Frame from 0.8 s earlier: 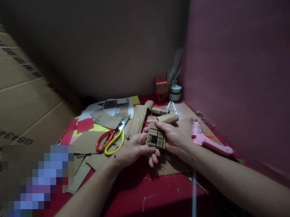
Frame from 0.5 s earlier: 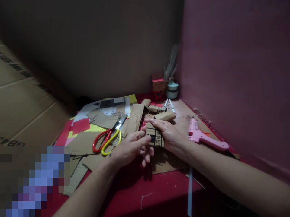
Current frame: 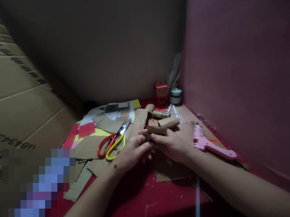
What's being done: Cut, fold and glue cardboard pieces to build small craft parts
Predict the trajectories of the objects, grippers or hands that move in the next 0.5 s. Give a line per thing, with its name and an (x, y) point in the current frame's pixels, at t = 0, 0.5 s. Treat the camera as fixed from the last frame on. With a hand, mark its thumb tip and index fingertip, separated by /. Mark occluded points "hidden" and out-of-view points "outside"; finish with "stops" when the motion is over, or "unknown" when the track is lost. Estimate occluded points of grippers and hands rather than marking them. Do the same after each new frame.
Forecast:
left hand: (155, 143)/(155, 149) (149, 137)/(149, 134)
right hand: (151, 137)/(143, 132) (147, 144)/(142, 140)

